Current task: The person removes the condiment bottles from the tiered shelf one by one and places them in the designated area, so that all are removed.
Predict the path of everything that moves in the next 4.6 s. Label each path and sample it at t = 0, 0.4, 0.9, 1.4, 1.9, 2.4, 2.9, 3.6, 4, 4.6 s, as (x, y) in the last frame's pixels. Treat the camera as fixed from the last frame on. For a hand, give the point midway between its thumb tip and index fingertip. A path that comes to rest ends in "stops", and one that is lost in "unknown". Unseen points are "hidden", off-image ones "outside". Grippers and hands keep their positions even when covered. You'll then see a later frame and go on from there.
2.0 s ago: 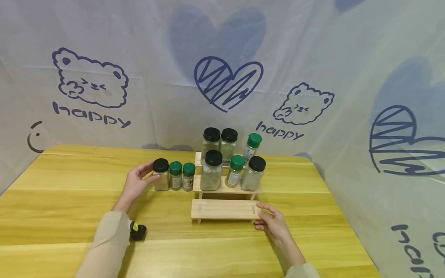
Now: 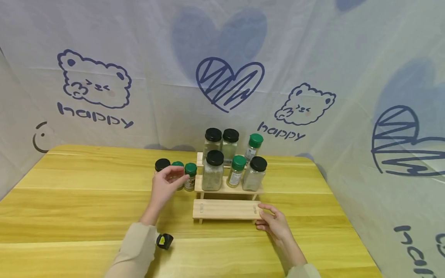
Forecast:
black-lidded square jar of greenish-brown spice: (213, 171) (213, 171) (213, 171) (213, 171) (213, 172) (212, 173) (211, 176) (207, 176) (199, 176) (187, 177)
left hand: (187, 170) (199, 166) (209, 162) (211, 162) (211, 164) (211, 166) (211, 168) (207, 167) (198, 168) (187, 169)

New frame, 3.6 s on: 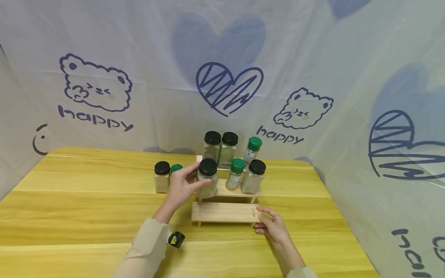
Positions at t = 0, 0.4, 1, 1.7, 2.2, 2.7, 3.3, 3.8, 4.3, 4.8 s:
black-lidded square jar of greenish-brown spice: (207, 179) (198, 179) (187, 180) (183, 184) (184, 188) stops
left hand: (206, 170) (197, 170) (186, 171) (183, 175) (184, 179) (184, 181) (184, 182) (183, 182) (182, 182) (178, 183)

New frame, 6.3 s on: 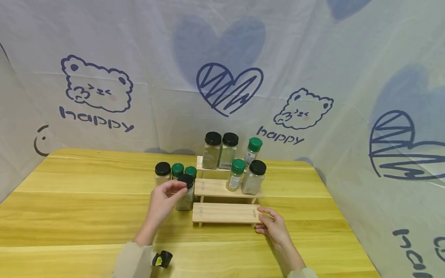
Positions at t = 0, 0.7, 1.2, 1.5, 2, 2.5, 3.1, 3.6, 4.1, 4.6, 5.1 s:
small green-lidded spice bottle: (236, 175) (236, 175) (236, 175) (236, 175) (236, 175) (236, 175) (236, 176) (235, 175) (234, 174) (229, 176) (222, 181)
left hand: (187, 185) (198, 185) (208, 184) (214, 182) (221, 176) (229, 171) (236, 168) (236, 168) (234, 166) (230, 168) (223, 173)

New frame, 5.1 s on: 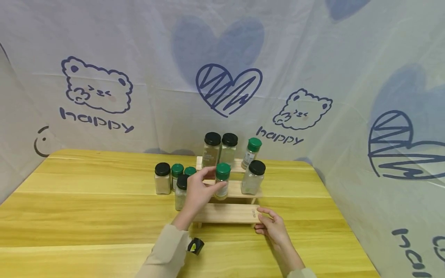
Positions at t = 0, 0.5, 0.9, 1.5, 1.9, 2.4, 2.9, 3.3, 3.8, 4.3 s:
small green-lidded spice bottle: (222, 181) (212, 187) (205, 190) (195, 194) (185, 196) (171, 199) (165, 196) (167, 193) stops
left hand: (222, 173) (214, 179) (206, 183) (197, 187) (186, 189) (173, 192) (167, 190) (169, 186) stops

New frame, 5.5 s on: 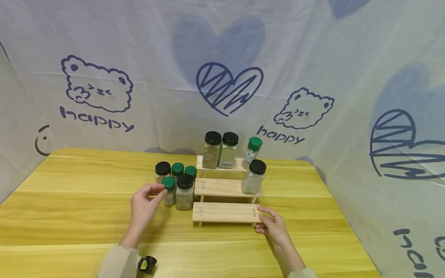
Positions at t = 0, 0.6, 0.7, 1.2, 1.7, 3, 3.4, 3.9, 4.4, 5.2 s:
left hand: (167, 186) (179, 190) (181, 190) (191, 192) (203, 193) (233, 181) (239, 176) (244, 169) (250, 167) (255, 167)

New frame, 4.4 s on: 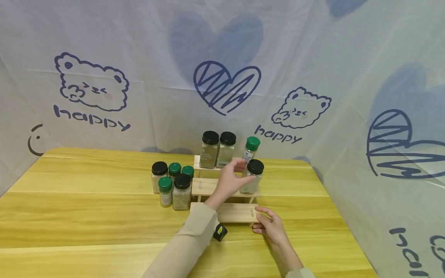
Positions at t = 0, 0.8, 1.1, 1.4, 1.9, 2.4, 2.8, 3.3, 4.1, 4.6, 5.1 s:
black-lidded square jar of white seasoning: (252, 177) (252, 176) (252, 177) (252, 177) (250, 178) (245, 179) (241, 180) (234, 183) (222, 190) (215, 193) (209, 197)
left hand: (248, 167) (253, 167) (253, 166) (253, 167) (252, 167) (248, 168) (242, 169) (236, 171) (224, 179) (216, 183) (210, 187)

